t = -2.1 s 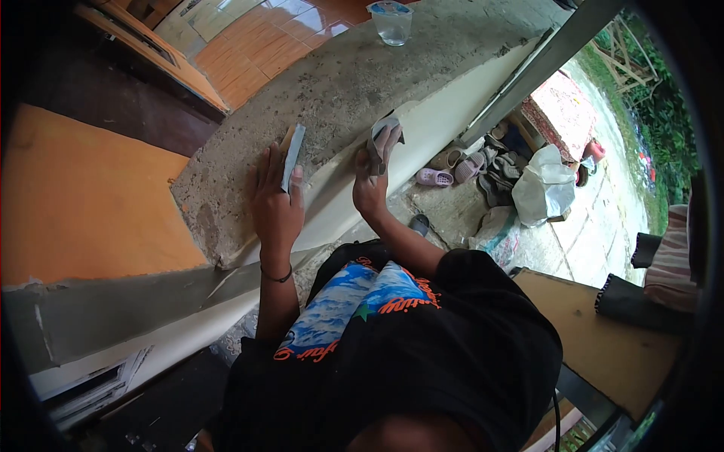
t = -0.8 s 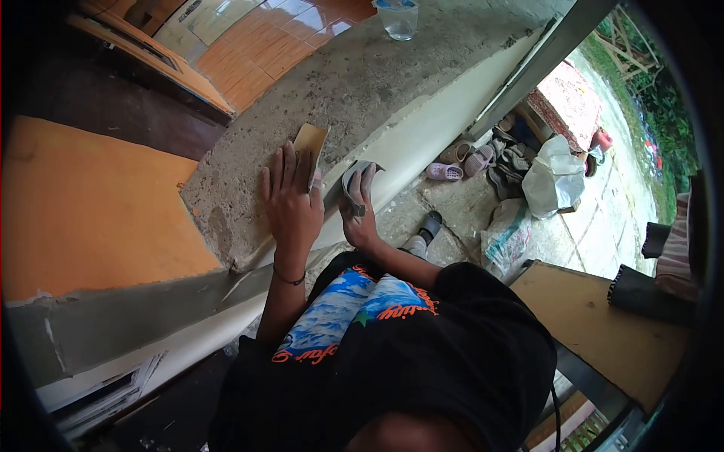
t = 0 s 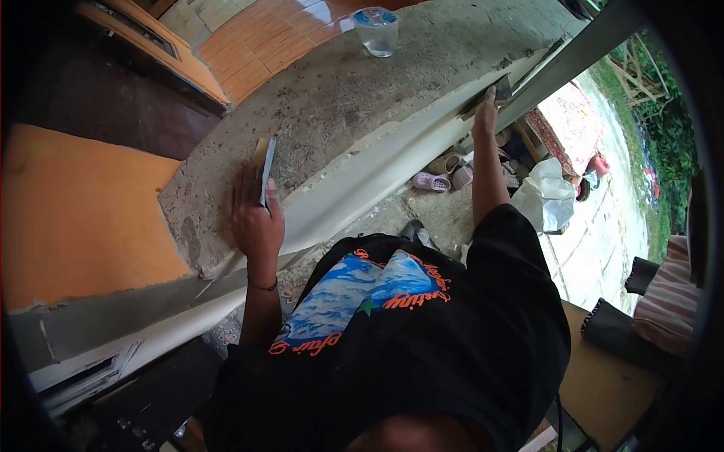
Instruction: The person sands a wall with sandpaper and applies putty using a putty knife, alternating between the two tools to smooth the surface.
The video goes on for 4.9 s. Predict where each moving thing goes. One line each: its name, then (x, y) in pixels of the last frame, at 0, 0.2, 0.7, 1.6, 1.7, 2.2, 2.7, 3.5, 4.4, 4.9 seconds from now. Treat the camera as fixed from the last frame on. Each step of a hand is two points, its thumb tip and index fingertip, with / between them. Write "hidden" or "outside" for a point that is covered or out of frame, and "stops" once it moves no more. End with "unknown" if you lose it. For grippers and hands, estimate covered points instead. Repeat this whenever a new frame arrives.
folded dark gray sandpaper: (489, 96) (436, 126) (339, 198) (459, 124) (437, 138) (349, 197) (467, 118) (340, 206) (477, 113) (388, 172)
left hand: (268, 183)/(252, 164) (276, 196)/(267, 166) (275, 202)/(268, 170) (271, 184)/(261, 161) (273, 190)/(264, 163) (273, 197)/(265, 171) (272, 179)/(262, 156) (277, 197)/(268, 168) unknown
right hand: (492, 84)/(484, 93) (431, 123)/(431, 119) (320, 206)/(343, 184) (464, 114)/(456, 121) (437, 131)/(431, 136) (340, 198)/(352, 181) (467, 112)/(457, 115) (330, 206)/(328, 207) (483, 102)/(475, 104) (380, 176)/(376, 172)

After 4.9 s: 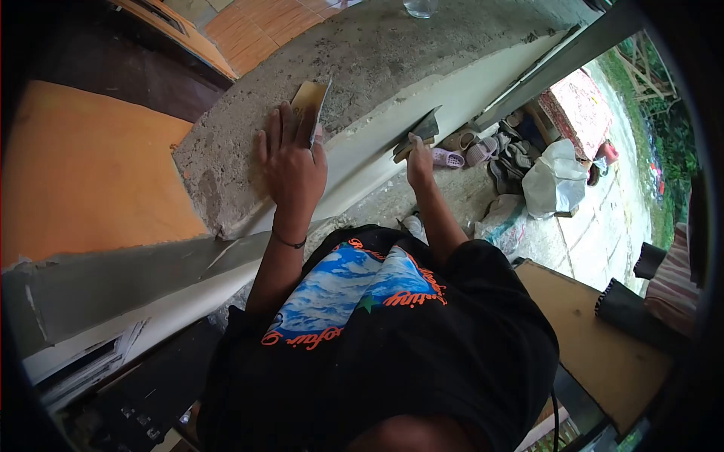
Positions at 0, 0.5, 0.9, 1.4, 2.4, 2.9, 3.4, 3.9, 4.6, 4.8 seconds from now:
folded dark gray sandpaper: (420, 133) (419, 126) (479, 99) (425, 135) (458, 123) (419, 143) (368, 176) (473, 108) (372, 173) (384, 156)
left hand: (318, 130)/(306, 105) (317, 132)/(302, 108) (316, 119)/(297, 101) (319, 127)/(302, 103) (314, 124)/(292, 106) (322, 126)/(296, 105) (316, 130)/(303, 108) (312, 119)/(290, 108) (322, 133)/(300, 109) (318, 131)/(308, 107)
right hand: (412, 136)/(407, 133) (409, 131)/(407, 132) (480, 95)/(474, 93) (418, 136)/(411, 142) (462, 120)/(457, 121) (415, 143)/(412, 141) (368, 175)/(365, 164) (475, 99)/(477, 99) (372, 172)/(369, 167) (378, 162)/(377, 151)

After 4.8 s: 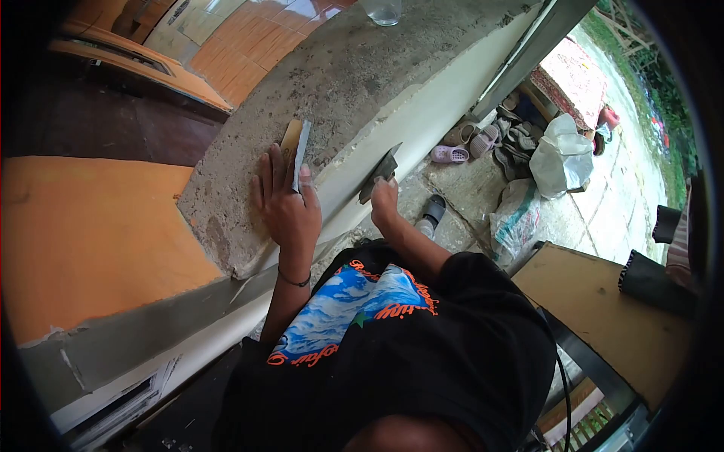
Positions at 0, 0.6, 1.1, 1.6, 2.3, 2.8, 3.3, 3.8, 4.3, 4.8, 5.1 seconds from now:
blue-gray sandpaper with tan backing: (297, 150) (295, 144) (297, 145) (292, 154) (292, 145) (300, 155) (282, 141) (284, 141) (288, 155) (290, 147) (280, 147)
folded dark gray sandpaper: (381, 172) (494, 68) (422, 131) (403, 126) (488, 70) (371, 171) (447, 90) (484, 77) (364, 162) (444, 86) (512, 33)
left hand: (304, 169)/(291, 145) (302, 152)/(280, 138) (305, 164)/(293, 144) (299, 171)/(277, 155) (300, 157)/(279, 145) (310, 176)/(297, 149) (291, 163)/(275, 146) (295, 162)/(283, 144) (299, 179)/(290, 153) (295, 170)/(282, 145) (289, 159)/(269, 148)
right hand: (376, 179)/(374, 168) (494, 61)/(490, 58) (418, 135)/(414, 124) (389, 133)/(404, 108) (491, 56)/(487, 60) (354, 186)/(371, 161) (448, 84)/(453, 71) (491, 58)/(483, 58) (343, 186)/(361, 151) (439, 76)/(451, 66) (518, 20)/(508, 21)

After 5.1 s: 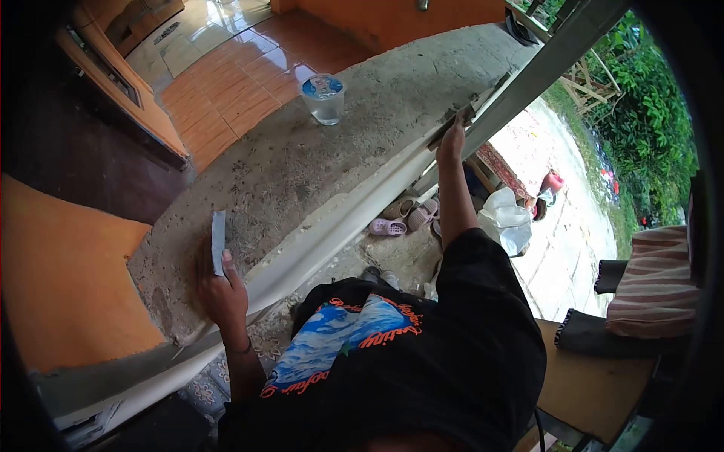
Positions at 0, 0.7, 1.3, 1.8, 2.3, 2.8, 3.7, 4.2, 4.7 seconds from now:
blue-gray sandpaper with tan backing: (218, 242) (235, 247) (225, 240) (223, 240) (234, 250) (227, 239) (234, 243) (228, 246) (225, 235)
folded dark gray sandpaper: (455, 124) (313, 243) (388, 178) (455, 126) (300, 249) (380, 186) (361, 206) (311, 240) (451, 127)
left hand: (225, 255)/(210, 240) (242, 271)/(220, 243) (232, 258)/(215, 236) (226, 255)/(211, 242) (240, 275)/(228, 247) (234, 262)/(222, 238) (243, 268)/(232, 241) (235, 271)/(225, 244) (231, 254)/(213, 236)
right hand: (462, 112)/(454, 111) (288, 257)/(315, 231) (379, 176)/(394, 158) (460, 118)/(454, 119) (277, 263)/(304, 236) (377, 185)/(381, 172) (351, 205)/(357, 191) (293, 250)/(318, 221) (461, 117)/(454, 114)

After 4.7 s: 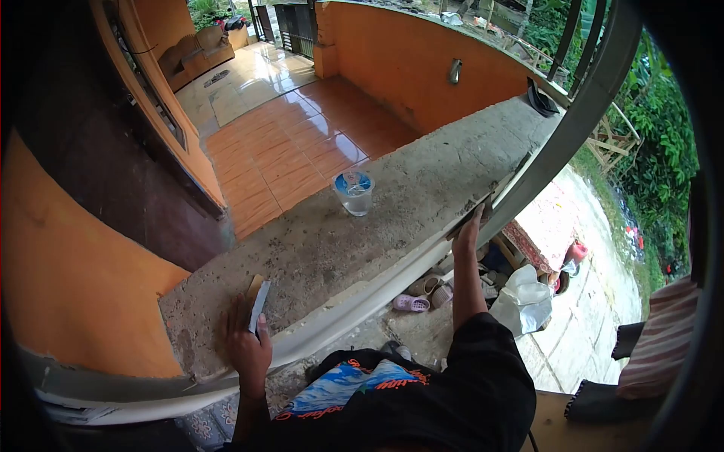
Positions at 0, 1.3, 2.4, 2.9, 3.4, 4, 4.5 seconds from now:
blue-gray sandpaper with tan backing: (257, 302) (257, 302) (268, 314) (264, 301) (261, 296) (320, 381) (332, 395)
folded dark gray sandpaper: (472, 215) (416, 262) (295, 346) (425, 251) (478, 211) (378, 371) (366, 380)
left hand: (260, 318)/(246, 301) (259, 322)/(249, 302) (269, 334)/(260, 310) (268, 320)/(253, 300) (265, 313)/(252, 302) (314, 393)/(316, 386) (324, 391)/(311, 400)
right hand: (481, 206)/(475, 201) (412, 254)/(413, 246) (280, 353)/(297, 332) (425, 250)/(423, 243) (482, 202)/(473, 200) (388, 367)/(379, 366) (361, 384)/(367, 385)

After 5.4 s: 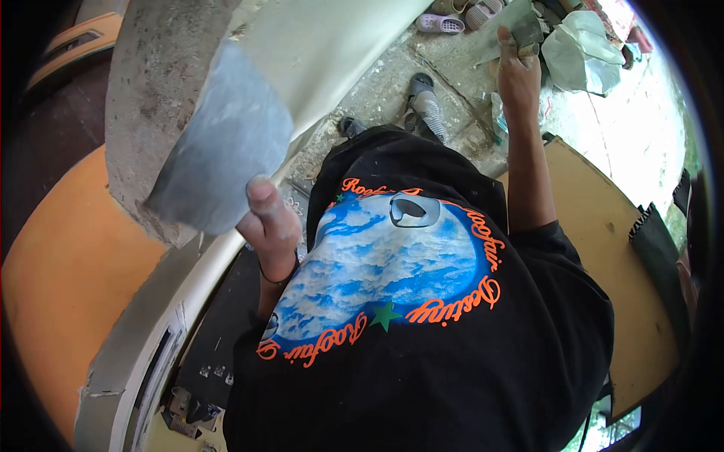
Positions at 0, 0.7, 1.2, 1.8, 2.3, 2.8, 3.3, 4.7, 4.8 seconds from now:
blue-gray sandpaper with tan backing: (222, 141) (182, 168) (171, 154) (172, 122) (180, 127) (158, 126) (156, 129) (141, 143) (140, 142)
folded dark gray sandpaper: (509, 32) (272, 130) hidden hidden (270, 109) hidden outside hidden hidden
left hand: (253, 183)/(194, 153) (197, 208)/(175, 174) (179, 155)/(149, 161) (197, 139)/(143, 134) (203, 153)/(150, 129) (182, 139)/(151, 136) (174, 139)/(151, 138) (157, 154)/(148, 153) (157, 150)/(148, 152)
right hand: (495, 32)/(491, 34) (262, 166)/(268, 119) unknown

